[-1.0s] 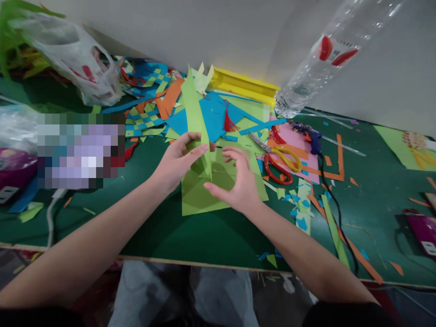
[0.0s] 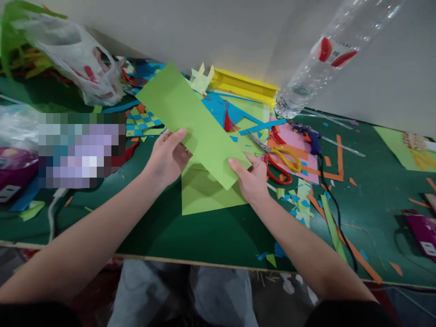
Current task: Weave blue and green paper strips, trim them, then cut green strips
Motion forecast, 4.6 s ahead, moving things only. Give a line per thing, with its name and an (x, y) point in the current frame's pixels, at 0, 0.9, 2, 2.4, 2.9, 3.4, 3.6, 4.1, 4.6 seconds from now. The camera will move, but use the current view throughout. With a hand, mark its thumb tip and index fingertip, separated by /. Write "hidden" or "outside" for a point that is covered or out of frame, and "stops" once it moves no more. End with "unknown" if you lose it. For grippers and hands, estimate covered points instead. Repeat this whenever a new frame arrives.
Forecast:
folded light green paper strip: (193, 124) (184, 151) (192, 160) (188, 174) (264, 135) (270, 138) (271, 145) stops
left hand: (188, 128)/(189, 128) (177, 121)/(188, 126) (189, 124)/(199, 132) (166, 120)/(176, 121) (200, 135)/(210, 136) (222, 167)/(211, 167) (223, 170)/(213, 170) (225, 170)/(212, 175) (223, 172)/(208, 174)
right hand: (227, 160)/(222, 155) (212, 191)/(194, 179) (198, 205)/(198, 193) (200, 207)/(201, 200) (224, 162)/(226, 153) (224, 163)/(227, 157) (223, 163)/(225, 161) (223, 163)/(227, 167) (222, 164)/(226, 166)

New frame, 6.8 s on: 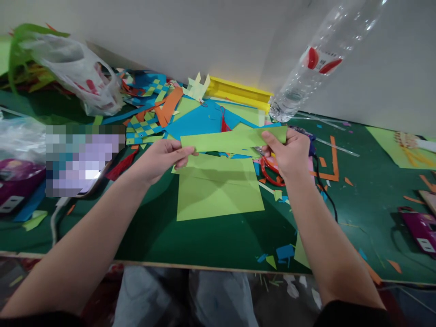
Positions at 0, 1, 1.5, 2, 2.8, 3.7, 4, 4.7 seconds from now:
folded light green paper strip: (233, 140) (208, 163) (215, 165) (206, 169) (188, 176) stops
scissors with red and yellow handles: (268, 163) (268, 163) (268, 163) (268, 157) (273, 160) (255, 178) (254, 178) (248, 179)
left hand: (194, 149)/(180, 163) (172, 141)/(168, 124) (205, 163)/(205, 155) (203, 167)/(197, 164) (200, 166)/(212, 161) (206, 170)/(223, 169) (197, 170)/(223, 170) (198, 170)/(223, 171)
right hand: (261, 133)/(265, 142) (233, 161)/(236, 154) (233, 170)/(228, 169) (274, 164)/(278, 156) (273, 170)/(283, 158) (262, 188)/(258, 171) (263, 188)/(256, 170) (254, 189)/(250, 172)

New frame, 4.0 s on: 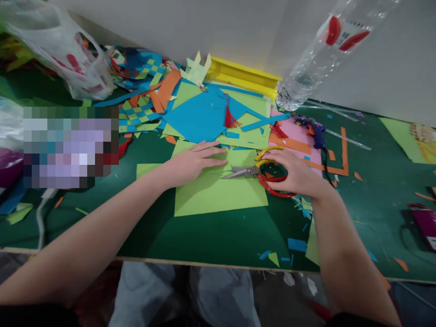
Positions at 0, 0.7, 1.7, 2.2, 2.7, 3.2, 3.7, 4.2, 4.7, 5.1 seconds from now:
folded light green paper strip: (185, 170) (186, 170) (197, 174) (200, 174) (199, 174) (200, 175) (206, 171) (214, 164) (212, 171) (212, 171)
scissors with red and yellow handles: (259, 171) (252, 172) (253, 173) (246, 174) (244, 179) (241, 179) (251, 174) (249, 173) stops
left hand: (197, 161)/(225, 162) (198, 161)/(225, 163) (202, 163)/(224, 162) (204, 163)/(225, 163) (205, 163)/(225, 164) (205, 161)/(227, 161) (209, 170)/(216, 165) (208, 162)/(225, 158) (200, 163)/(226, 164) (200, 162)/(226, 165)
right hand: (267, 182)/(261, 163) (258, 183)/(255, 164) (259, 185)/(254, 164) (254, 186)/(250, 167) (250, 188)/(246, 170) (250, 189)/(245, 170) (257, 186)/(254, 167) (255, 185)/(254, 165) (255, 185)/(251, 165) (255, 185)/(250, 165)

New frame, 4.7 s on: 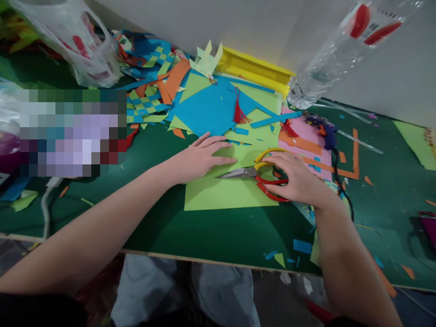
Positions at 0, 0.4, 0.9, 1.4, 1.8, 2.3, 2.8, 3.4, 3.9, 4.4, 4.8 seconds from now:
folded light green paper strip: (219, 167) (220, 167) (219, 167) (219, 167) (219, 167) (219, 167) (220, 167) (222, 160) (223, 157) (224, 155) (227, 152)
scissors with red and yellow handles: (257, 172) (257, 173) (249, 175) (242, 178) (234, 181) (231, 184) (228, 190) (296, 146) (301, 150) stops
left hand: (208, 159)/(234, 161) (207, 158)/(234, 162) (207, 158)/(235, 161) (210, 160)/(234, 162) (209, 159)/(234, 161) (210, 159)/(234, 161) (211, 159)/(235, 161) (217, 167)/(219, 150) (215, 158)/(214, 156) (215, 157)/(217, 158) (217, 157)/(217, 159)
right hand: (263, 184)/(260, 164) (263, 184)/(259, 164) (258, 186)/(253, 167) (248, 189)/(243, 169) (242, 192)/(237, 172) (240, 194)/(234, 174) (238, 200)/(231, 180) (292, 158)/(306, 144) (268, 157)/(264, 148) (237, 160)/(234, 150) (244, 155)/(237, 161)

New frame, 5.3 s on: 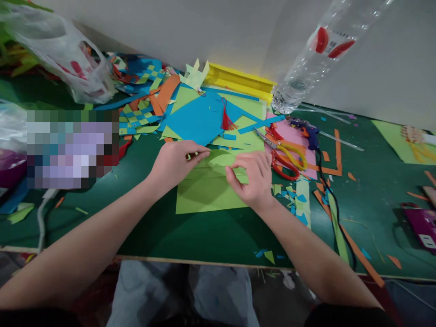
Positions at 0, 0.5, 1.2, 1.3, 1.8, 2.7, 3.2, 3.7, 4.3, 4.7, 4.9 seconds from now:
folded light green paper strip: (214, 159) (189, 138) (203, 138) (207, 144) (201, 147) (195, 153) (186, 121) (187, 128) (189, 144) (175, 139) (168, 128)
left hand: (208, 154)/(208, 156) (207, 150)/(203, 153) (208, 149)/(209, 145) (215, 161)/(216, 139) (220, 168)/(219, 144) (220, 181)/(225, 158) (212, 151)/(206, 141) (209, 146)/(204, 138) (212, 158)/(211, 139) (215, 160)/(212, 145) (214, 158)/(211, 143)
right hand: (226, 167)/(228, 168) (222, 168)/(227, 147) (231, 158)/(228, 152) (233, 157)/(228, 152) (229, 161)/(224, 157) (218, 170)/(223, 170) (214, 176)/(222, 153) (217, 171)/(218, 168) (229, 160)/(228, 162) (227, 162)/(231, 160) (223, 167)/(228, 156)

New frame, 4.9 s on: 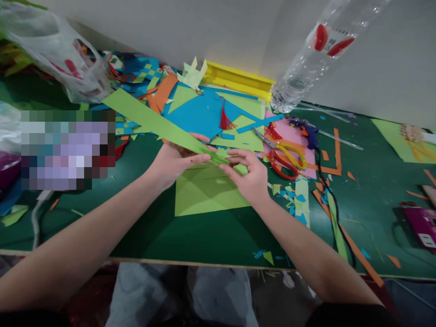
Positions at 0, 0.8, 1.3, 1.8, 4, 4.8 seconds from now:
folded light green paper strip: (165, 127) (165, 125) (166, 127) (191, 139) (232, 141) (229, 140)
left hand: (211, 158)/(209, 143) (211, 157)/(207, 149) (211, 153)/(204, 150) (188, 130)/(181, 125) (205, 154)/(203, 138) (200, 144)/(195, 148)
right hand: (220, 167)/(226, 156) (218, 168)/(220, 171) (220, 166)/(222, 173) (235, 158)/(237, 163) (281, 131)/(278, 135) (279, 130)/(278, 137)

